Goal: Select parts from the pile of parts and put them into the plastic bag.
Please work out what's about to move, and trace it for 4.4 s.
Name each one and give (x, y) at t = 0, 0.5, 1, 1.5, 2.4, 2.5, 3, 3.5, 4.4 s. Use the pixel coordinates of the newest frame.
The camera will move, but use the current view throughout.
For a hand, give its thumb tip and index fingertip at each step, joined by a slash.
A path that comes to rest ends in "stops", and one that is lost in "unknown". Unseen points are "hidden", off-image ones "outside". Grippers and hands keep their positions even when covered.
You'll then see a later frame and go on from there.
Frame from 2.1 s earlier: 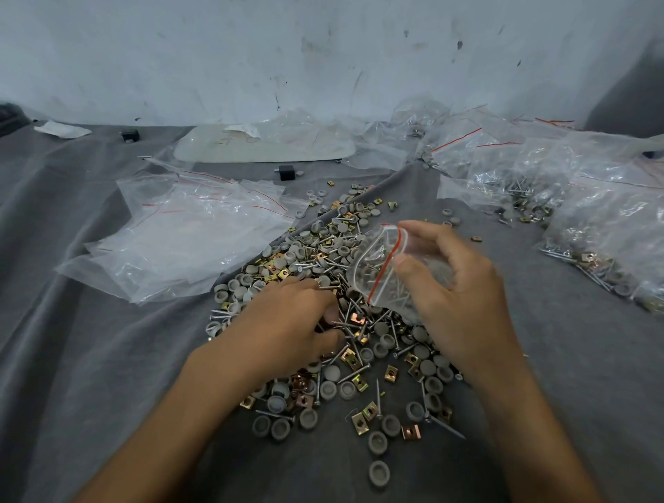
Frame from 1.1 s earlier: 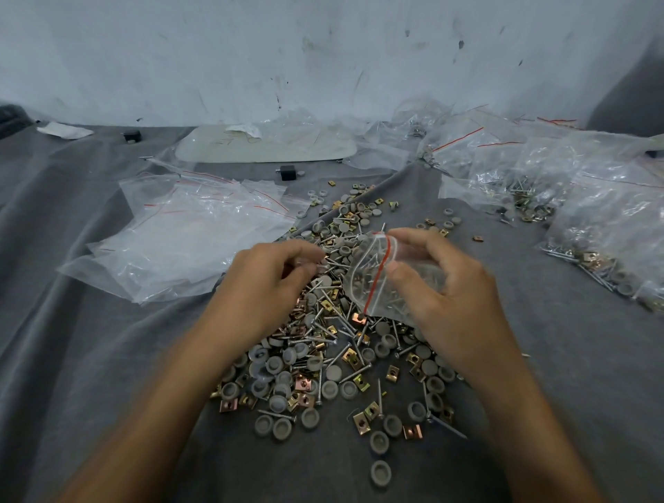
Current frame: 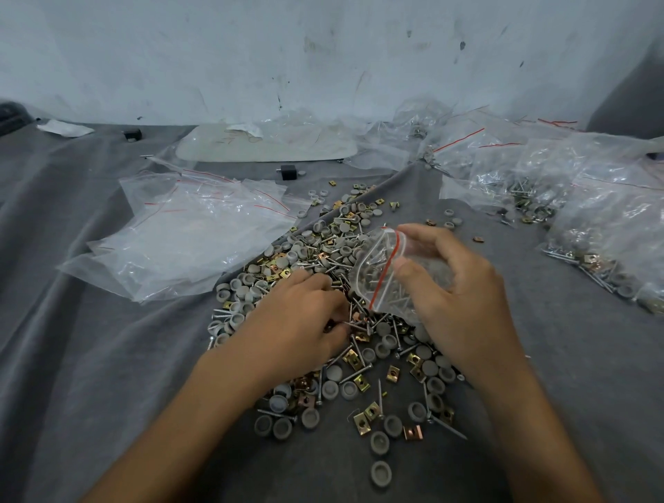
clear zip bag with red stripe: (394, 275) (393, 275) (394, 276) (394, 277) (449, 246) (454, 243) (426, 258) (418, 262) (384, 281)
silver screw: hidden (338, 279) (359, 266) hidden hidden hidden hidden hidden hidden
copper square clip nut: (359, 318) (359, 318) (359, 318) (359, 318) (359, 318) (359, 318) (356, 319) (356, 300) (355, 260)
left hand: (355, 319)/(348, 313) (331, 277)/(329, 281) (346, 266)/(346, 268) (352, 266)/(368, 261) (343, 285)/(347, 283) (352, 301)/(351, 296) (363, 327)/(365, 302) (373, 323)/(358, 312) (362, 274)/(363, 265)
right hand: (399, 257)/(396, 229) (401, 257)/(395, 229) (398, 259)/(394, 231) (398, 258)/(395, 231) (484, 215)/(477, 197) (501, 209)/(493, 194) (460, 222)/(444, 203) (449, 229)/(429, 215) (400, 258)/(376, 250)

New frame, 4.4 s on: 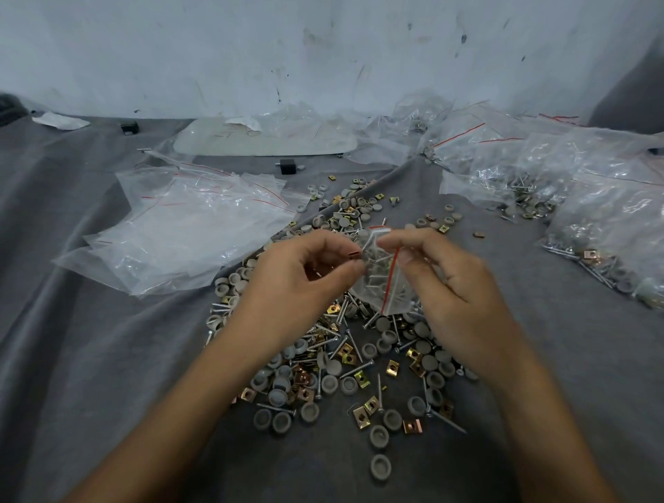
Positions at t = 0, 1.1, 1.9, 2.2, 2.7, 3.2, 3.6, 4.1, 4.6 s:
clear zip bag with red stripe: (384, 275) (403, 261) (400, 262) (385, 271) (388, 277) (399, 260) (397, 261) (385, 271) (399, 260)
left hand: (362, 268)/(363, 259) (359, 359)/(359, 329) (344, 288)/(350, 283) (357, 265)/(368, 255) (372, 272)/(380, 257) (384, 389)/(383, 367) (373, 364)/(376, 352) (343, 255)/(344, 252) (372, 321)/(358, 317)
right hand: (400, 252)/(376, 243) (429, 235)/(406, 223) (426, 238)/(404, 225) (403, 250)/(379, 241) (399, 253)/(376, 244) (429, 236)/(405, 222) (426, 239)/(402, 225) (407, 250)/(383, 239) (426, 235)/(403, 222)

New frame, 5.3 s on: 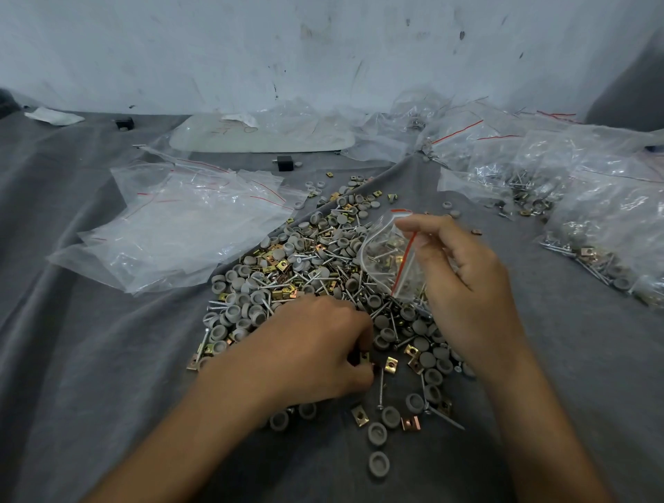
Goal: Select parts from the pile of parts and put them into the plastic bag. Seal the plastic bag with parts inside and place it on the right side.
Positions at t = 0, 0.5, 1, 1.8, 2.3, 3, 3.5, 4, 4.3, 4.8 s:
left hand: (382, 365)/(370, 343) (381, 372)/(387, 353) (353, 274)/(360, 265) (334, 231)/(353, 219) (395, 201)/(407, 181) (344, 258)/(352, 275) (325, 253)/(333, 265) (250, 192)/(240, 217) (139, 158)/(144, 178) (328, 210)/(318, 212)
right hand: (421, 235)/(398, 221) (422, 234)/(396, 219) (415, 240)/(392, 226) (420, 240)/(398, 234) (459, 216)/(430, 236) (366, 291)/(359, 249) (339, 262)/(351, 265) (506, 247)/(504, 256) (568, 240)/(592, 257) (452, 391)/(415, 307)

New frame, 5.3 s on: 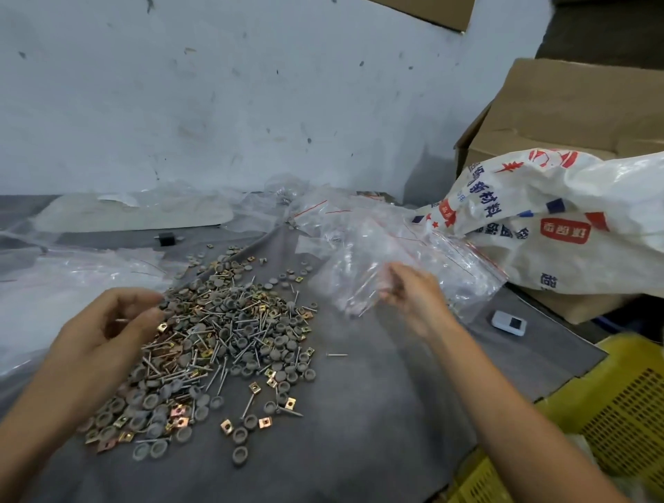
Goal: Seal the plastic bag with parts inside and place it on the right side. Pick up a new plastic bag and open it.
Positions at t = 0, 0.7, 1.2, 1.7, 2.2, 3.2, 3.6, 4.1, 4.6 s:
clear zip bag with red stripe: (355, 272) (403, 273) stops
clear zip bag with red stripe: hidden (80, 290) (88, 288) (151, 277) (162, 308) (203, 304) (224, 291) (241, 289) (280, 269)
left hand: (153, 306)/(153, 290) (105, 303)/(89, 288) (91, 259)/(102, 266) (99, 253)/(111, 251) (118, 300)/(129, 301) (228, 338)/(233, 305) (213, 316)/(221, 307) (230, 317)/(231, 327) (312, 364)/(308, 332)
right hand: (388, 269)/(382, 269) (294, 331)/(284, 327) (265, 329)/(253, 323) (213, 290)/(201, 280) (192, 338)/(162, 315) (206, 277)/(219, 231) (237, 260)/(243, 244) (255, 256)/(255, 237) (295, 242)/(294, 222)

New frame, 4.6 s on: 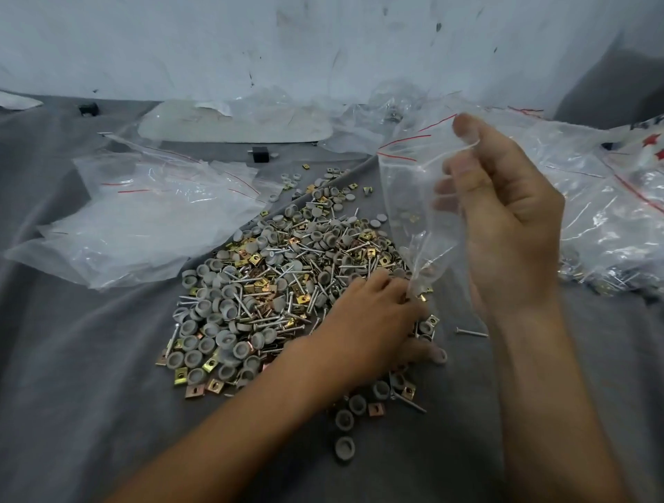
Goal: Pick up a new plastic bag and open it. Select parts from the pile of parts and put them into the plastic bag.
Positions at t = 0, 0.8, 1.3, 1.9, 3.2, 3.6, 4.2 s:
clear zip bag with red stripe: (423, 202) (340, 257) (334, 266) (337, 267) (336, 270) (338, 270) (341, 275)
left hand: (442, 344)/(434, 295) (285, 249)/(281, 226) (315, 268)/(321, 241) (319, 270)/(313, 222) (319, 266)/(328, 237) (329, 276)/(326, 237) (346, 287)/(334, 254)
right hand: (460, 157)/(462, 122) (359, 252)/(338, 223) (351, 256)/(330, 227) (352, 250)/(341, 223) (359, 249)/(347, 245) (358, 248)/(346, 246) (350, 253)/(339, 249)

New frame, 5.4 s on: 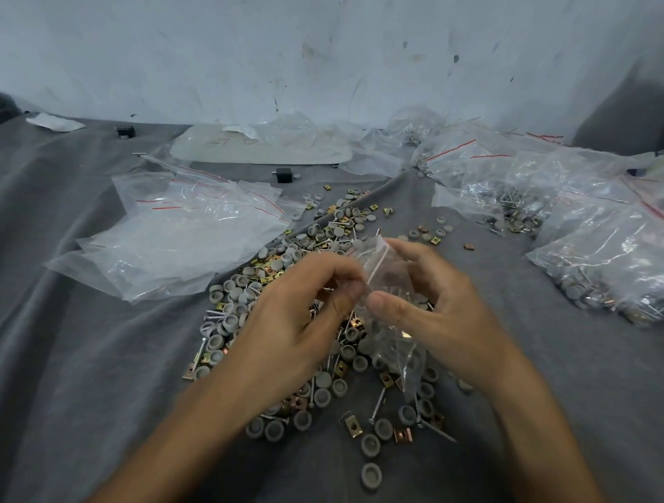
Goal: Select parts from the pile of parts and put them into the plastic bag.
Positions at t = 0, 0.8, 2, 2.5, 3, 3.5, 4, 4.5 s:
clear zip bag with red stripe: (389, 306) (330, 295) (469, 262) (482, 259) (478, 266) (454, 278) (444, 279) (434, 281)
left hand: (358, 283)/(367, 283) (302, 233)/(312, 237) (415, 336)/(415, 318) (435, 318)/(414, 308) (428, 331)/(416, 311) (387, 323)/(379, 320) (384, 298)/(367, 281) (383, 228)/(376, 227)
right hand: (370, 307)/(376, 235) (395, 315)/(380, 253) (495, 222)/(523, 189) (525, 216)/(543, 185) (513, 225)/(520, 192) (473, 240)/(479, 206) (461, 245)/(461, 211) (444, 251)/(440, 218)

